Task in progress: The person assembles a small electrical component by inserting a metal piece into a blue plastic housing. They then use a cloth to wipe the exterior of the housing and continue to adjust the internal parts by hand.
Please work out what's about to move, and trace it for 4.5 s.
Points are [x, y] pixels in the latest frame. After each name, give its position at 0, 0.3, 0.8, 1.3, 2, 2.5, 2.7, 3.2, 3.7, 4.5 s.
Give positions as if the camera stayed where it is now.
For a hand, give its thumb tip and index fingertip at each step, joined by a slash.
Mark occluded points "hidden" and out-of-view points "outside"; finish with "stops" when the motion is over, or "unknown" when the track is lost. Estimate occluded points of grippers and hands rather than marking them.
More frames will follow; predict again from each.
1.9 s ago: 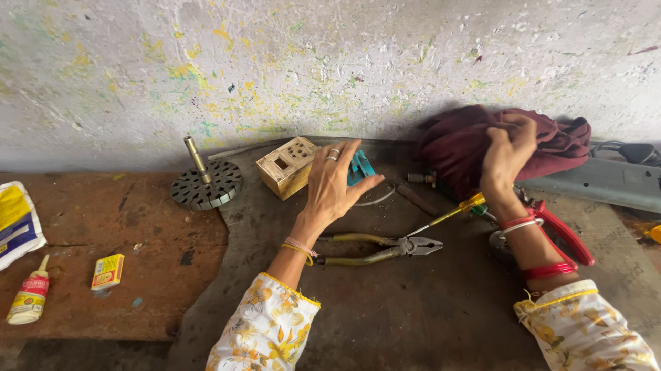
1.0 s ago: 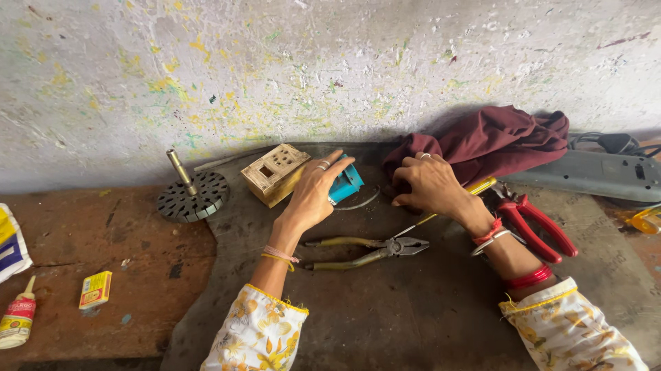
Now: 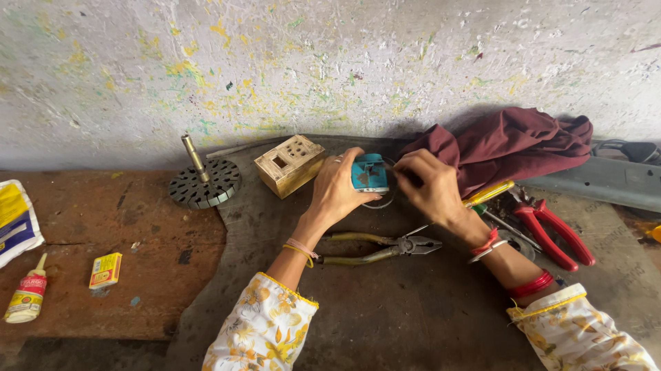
small flat grey piece: [393, 169] [390, 170] [385, 172] [381, 173] [381, 170] [387, 172] [384, 173] [387, 166] [393, 166] [389, 182]
left hand: [378, 197]/[363, 153] [381, 195]/[369, 155] [383, 200]/[374, 151] [374, 174]/[372, 171] [376, 174]/[373, 171] [379, 176]/[376, 177] [375, 173]/[373, 173] [383, 187]/[375, 179] [378, 178]/[373, 174] [384, 186]/[377, 178]
right hand: [400, 174]/[400, 164] [387, 198]/[381, 186] [376, 189]/[391, 178] [386, 173]/[388, 173] [387, 181]/[391, 164] [397, 166]/[396, 160] [394, 171]/[390, 168] [386, 181]/[385, 156] [391, 173]/[389, 170] [401, 185]/[385, 162]

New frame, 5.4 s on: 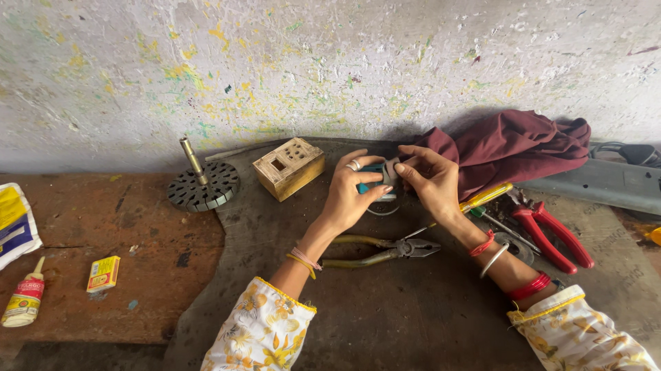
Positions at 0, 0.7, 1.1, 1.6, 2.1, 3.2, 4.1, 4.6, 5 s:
small flat grey piece: [390, 171] [388, 176] [387, 176] [383, 175] [376, 183] [393, 170] [378, 184] [382, 175] hidden
left hand: [387, 190]/[384, 180] [377, 189]/[379, 178] [383, 179]/[377, 175] [379, 173]/[378, 172] [377, 203]/[365, 154] [385, 196]/[369, 159] [373, 217]/[348, 167] [373, 200]/[351, 152] [373, 202]/[360, 160]
right hand: [400, 167]/[400, 150] [391, 175]/[389, 169] [386, 181]/[385, 173] [384, 182]/[381, 170] [389, 191]/[384, 178] [395, 177]/[397, 168] [376, 195]/[376, 176] [382, 183]/[383, 167] [378, 194]/[376, 183]

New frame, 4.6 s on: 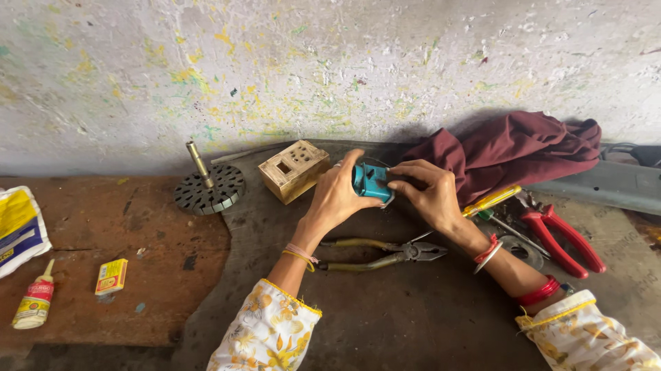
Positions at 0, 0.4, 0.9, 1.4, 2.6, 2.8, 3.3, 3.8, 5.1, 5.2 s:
left hand: [382, 204]/[360, 154] [382, 205]/[370, 163] stops
right hand: [391, 187]/[393, 171] [387, 197]/[385, 187] [389, 195]/[384, 187] [390, 190]/[385, 183] [386, 198]/[382, 188] [390, 191]/[386, 182] [390, 188]/[385, 180] [387, 193]/[382, 185] [387, 186]/[383, 179] [385, 198]/[380, 189]

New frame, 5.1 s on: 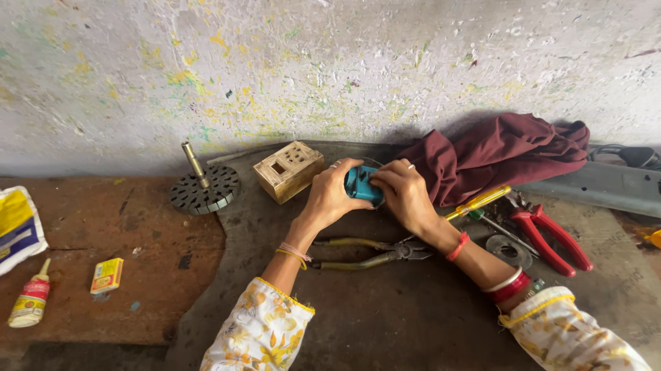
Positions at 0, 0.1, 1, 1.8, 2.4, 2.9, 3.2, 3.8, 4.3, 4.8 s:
right hand: [377, 186]/[373, 178] [375, 197]/[370, 188] [378, 197]/[372, 189] [382, 184]/[376, 177] [393, 173]/[392, 165] [383, 200]/[375, 193] [386, 199]/[376, 190] [384, 198]/[377, 190] [387, 192]/[378, 184] [393, 196]/[378, 184]

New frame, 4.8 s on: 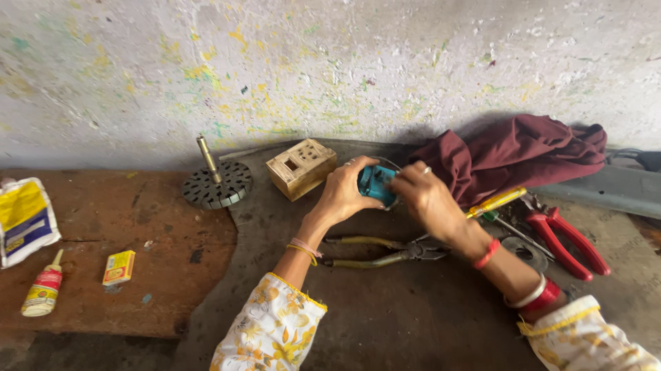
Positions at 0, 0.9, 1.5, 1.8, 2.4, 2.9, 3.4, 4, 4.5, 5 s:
small flat grey piece: hidden [394, 198] [395, 198] [395, 198] [405, 184] [400, 181] [385, 180] [396, 184] [397, 179] [398, 174]
right hand: [407, 194]/[392, 182] [398, 189]/[400, 183] [401, 198]/[401, 192] [402, 199]/[402, 192] [411, 185]/[411, 177] [403, 188]/[405, 167] [388, 182]/[389, 172] [397, 187]/[400, 179] [388, 184]/[391, 175] [394, 184]/[395, 176]

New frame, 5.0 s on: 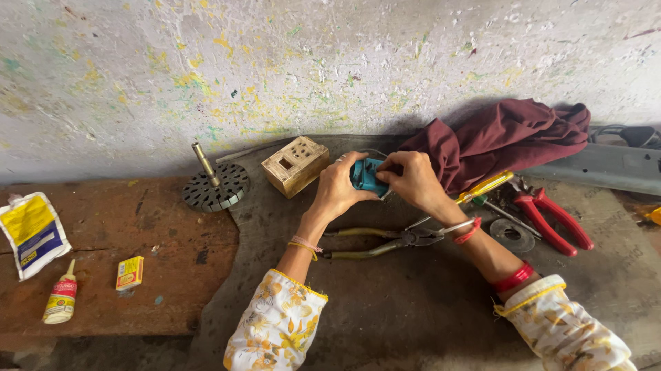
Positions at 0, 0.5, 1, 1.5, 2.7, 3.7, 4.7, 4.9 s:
blue plastic housing: [369, 176] [370, 177] [377, 180] [379, 178] [376, 181] [379, 181] stops
left hand: [378, 197]/[366, 156] [375, 198]/[368, 156] [392, 203]/[373, 158] [389, 204]/[376, 149] [384, 208]/[383, 152] stops
right hand: [382, 176]/[382, 168] [393, 164]/[394, 155] [388, 166]/[390, 157] [392, 170]/[390, 162] [390, 184]/[386, 176] [394, 170]/[393, 163] [389, 166]/[390, 159] [397, 161]/[397, 154]

